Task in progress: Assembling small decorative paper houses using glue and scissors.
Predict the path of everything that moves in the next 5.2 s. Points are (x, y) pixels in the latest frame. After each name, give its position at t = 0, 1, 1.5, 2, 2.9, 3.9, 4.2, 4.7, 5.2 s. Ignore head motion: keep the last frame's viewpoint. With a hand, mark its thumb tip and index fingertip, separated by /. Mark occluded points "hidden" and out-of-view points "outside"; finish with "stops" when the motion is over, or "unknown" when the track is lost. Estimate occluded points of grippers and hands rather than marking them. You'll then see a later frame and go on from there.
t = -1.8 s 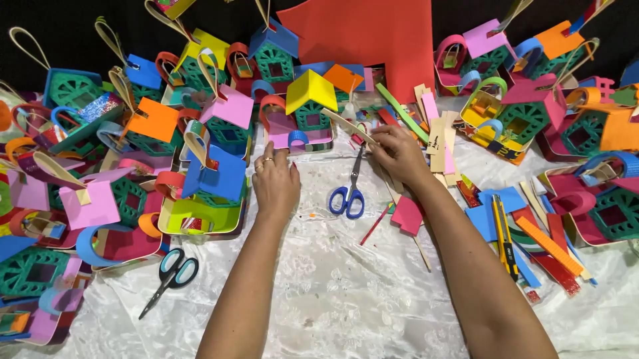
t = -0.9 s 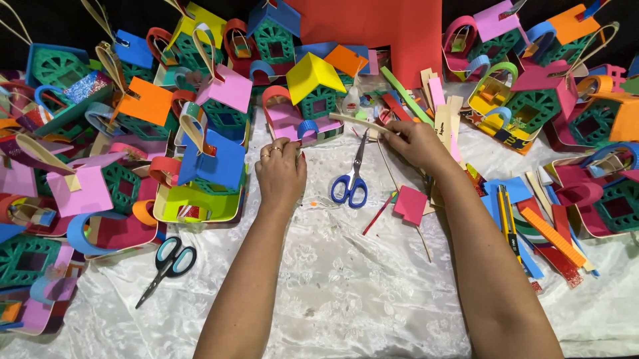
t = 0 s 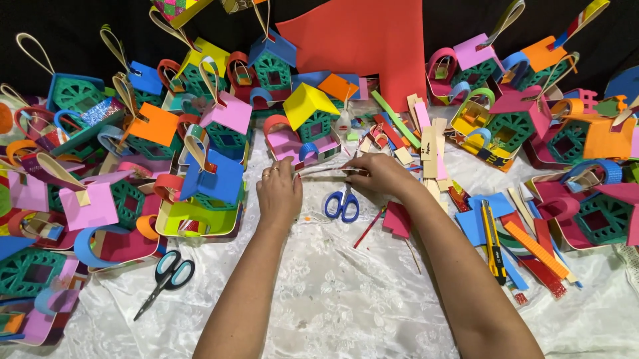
long cardboard strip with printed side: (324, 171) (361, 146) (349, 139) (346, 141) (347, 158) (346, 162) (347, 163) (346, 155) (353, 125)
yellow-roofed paper house on pink base: (305, 127) (302, 132) (311, 141) (311, 147) (311, 146) (313, 146) (310, 145) stops
left hand: (296, 180)/(293, 161) (287, 180)/(282, 173) (298, 182)/(286, 179) (290, 173)/(280, 173) (296, 171)/(288, 153) (312, 189)/(276, 152) (308, 182)/(276, 154) (299, 181)/(279, 158) (297, 180)/(297, 162)
right hand: (350, 181)/(346, 169) (370, 165)/(369, 150) (371, 154)/(364, 149) (371, 155)/(367, 152) (371, 168)/(361, 158) (367, 173)/(359, 163) (365, 173)/(357, 162) (370, 171)/(360, 154) (373, 150)/(365, 134)

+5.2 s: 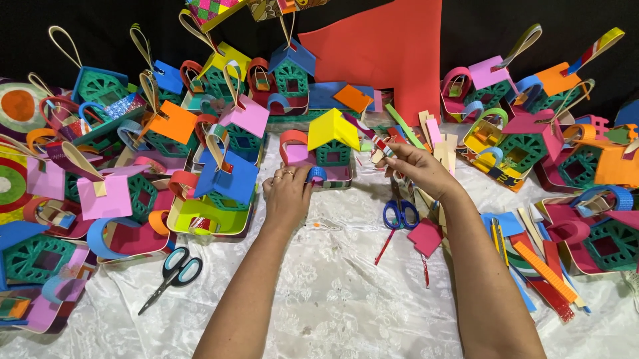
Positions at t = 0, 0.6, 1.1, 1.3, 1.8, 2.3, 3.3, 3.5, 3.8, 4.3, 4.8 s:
long cardboard strip with printed side: (369, 136) (374, 149) (349, 172) (345, 169) (346, 157) (340, 164) (348, 159) (348, 158) (347, 158) (344, 158) (343, 145)
left hand: (309, 186)/(310, 169) (310, 178)/(313, 159) (335, 193)/(342, 176) (332, 185)/(336, 168) (331, 181)/(335, 162) (339, 184)/(337, 174) (342, 185)/(343, 167) (343, 185)/(344, 164) (340, 188)/(339, 161) (346, 183)/(342, 157) (330, 174)/(322, 155)
right hand: (387, 162)/(380, 145) (381, 160)/(374, 146) (368, 162)/(355, 155) (358, 171)/(346, 152) (364, 177)/(359, 166) (345, 179)/(340, 162) (345, 172)/(345, 153) (345, 171)/(345, 152) (343, 172)/(344, 153) (346, 170)/(346, 156) (351, 177)/(351, 169)

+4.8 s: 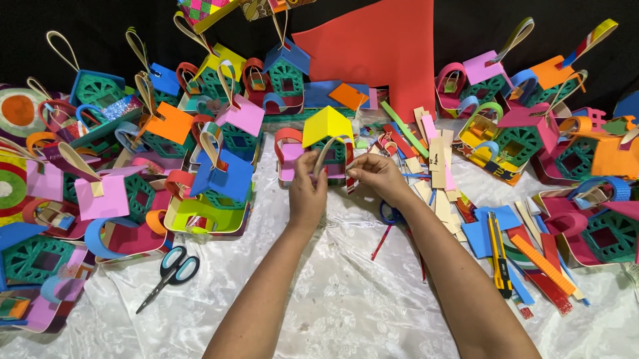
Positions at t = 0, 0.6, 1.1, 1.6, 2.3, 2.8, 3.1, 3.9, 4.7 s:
long cardboard strip with printed side: (336, 143) (351, 134) (320, 116) (341, 180) (328, 208) (333, 209) (338, 179) (356, 181) (347, 156)
blue-handled scissors: (388, 212) (388, 212) (395, 204) (377, 200) (387, 183) (393, 167) (394, 164) (395, 153) (402, 143)
left hand: (324, 172)/(316, 153) (343, 177)/(345, 173) (326, 171)/(328, 162) (325, 173)/(331, 161) (327, 170)/(318, 155) (335, 185)/(345, 160) (339, 178)/(342, 173) (330, 182)/(347, 174) (311, 174)/(315, 154)
right hand: (346, 175)/(345, 166) (375, 158)/(378, 159) (378, 179)/(388, 166) (372, 203)/(382, 194) (387, 198)/(391, 184) (398, 180)/(394, 166) (396, 173)/(394, 164) (381, 169)/(386, 151) (384, 152)/(404, 133)

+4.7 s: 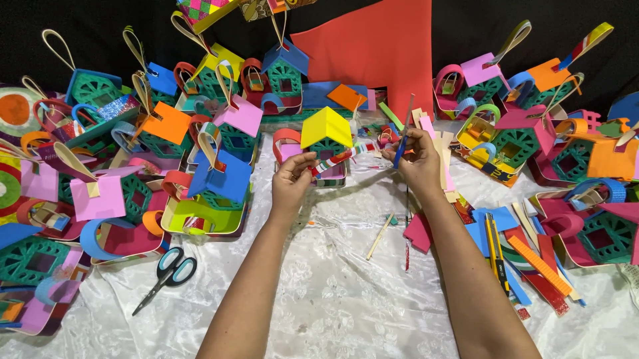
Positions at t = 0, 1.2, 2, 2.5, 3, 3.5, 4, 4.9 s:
long cardboard strip with printed side: (345, 156) (344, 137) (301, 127) (305, 119) (287, 99) (292, 101) (299, 102) (297, 105)
blue-handled scissors: (402, 142) (382, 146) (360, 166) (349, 174) (343, 177) (337, 183) stops
left hand: (310, 173)/(314, 154) (329, 173)/(327, 153) (314, 159)/(311, 151) (318, 163)/(315, 151) (313, 156)/(304, 134) stops
right hand: (383, 152)/(403, 133) (359, 158)/(373, 143) (347, 174)/(344, 164) (331, 186)/(334, 177) (327, 191)/(330, 179) (326, 197)/(330, 189) stops

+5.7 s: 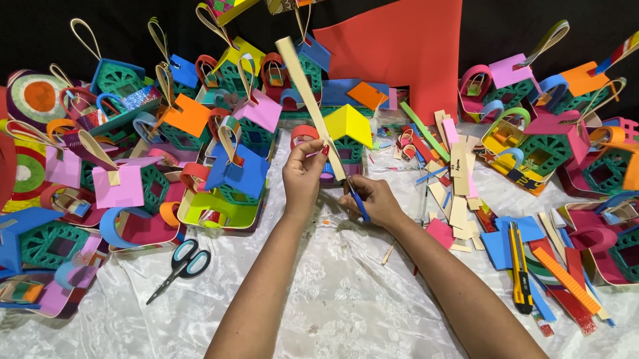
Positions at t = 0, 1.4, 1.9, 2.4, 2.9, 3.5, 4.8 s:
long cardboard strip with printed side: (310, 106) (321, 112) (322, 112) (322, 114) (309, 142) (318, 162) (324, 124)
blue-handled scissors: (351, 189) (355, 191) (355, 192) (355, 190) (350, 188) (357, 185) (360, 179)
left hand: (327, 151)/(322, 141) (335, 154)/(331, 149) (336, 154)/(332, 149) (338, 155)/(333, 150) (325, 148)/(319, 141) (333, 175)/(335, 151) (340, 172)/(353, 156)
right hand: (337, 198)/(343, 195) (335, 197)/(346, 199) (336, 195)/(346, 199) (336, 197)/(345, 198) (337, 199)/(343, 196) (339, 194)/(346, 186) (345, 195)/(348, 178)

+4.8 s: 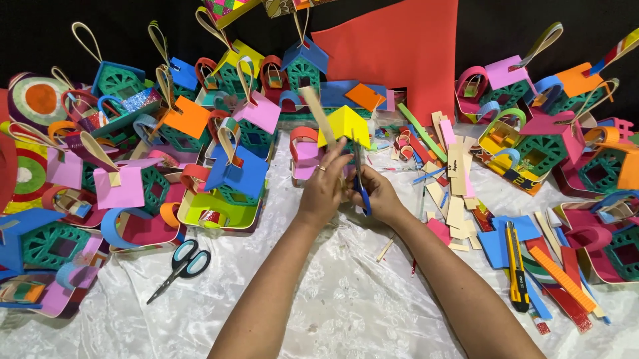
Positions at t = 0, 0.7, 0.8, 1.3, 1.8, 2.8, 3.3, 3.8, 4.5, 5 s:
long cardboard strip with printed side: (323, 125) (342, 126) (343, 126) (338, 126) (327, 143) (331, 144) (300, 134) stops
blue-handled scissors: (359, 179) (369, 173) (370, 174) (366, 176) (348, 190) (334, 200) (308, 195) stops
small clear glue bottle: (372, 127) (372, 127) (372, 127) (372, 127) (372, 127) (372, 127) (372, 127) (389, 150) (386, 126) (391, 125)
left hand: (339, 173)/(353, 157) (314, 175)/(307, 154) (313, 175)/(307, 155) (317, 164)/(316, 162) (324, 167)/(327, 163) (329, 157)/(331, 160) (299, 149)/(301, 154) stops
right hand: (344, 195)/(348, 179) (349, 185)/(356, 171) (349, 185)/(357, 171) (350, 183)/(355, 171) (335, 201)/(340, 182) (327, 215)/(325, 186) (391, 172)/(383, 161) (393, 146)/(388, 140) (385, 138)/(390, 124) (392, 138)/(400, 120)

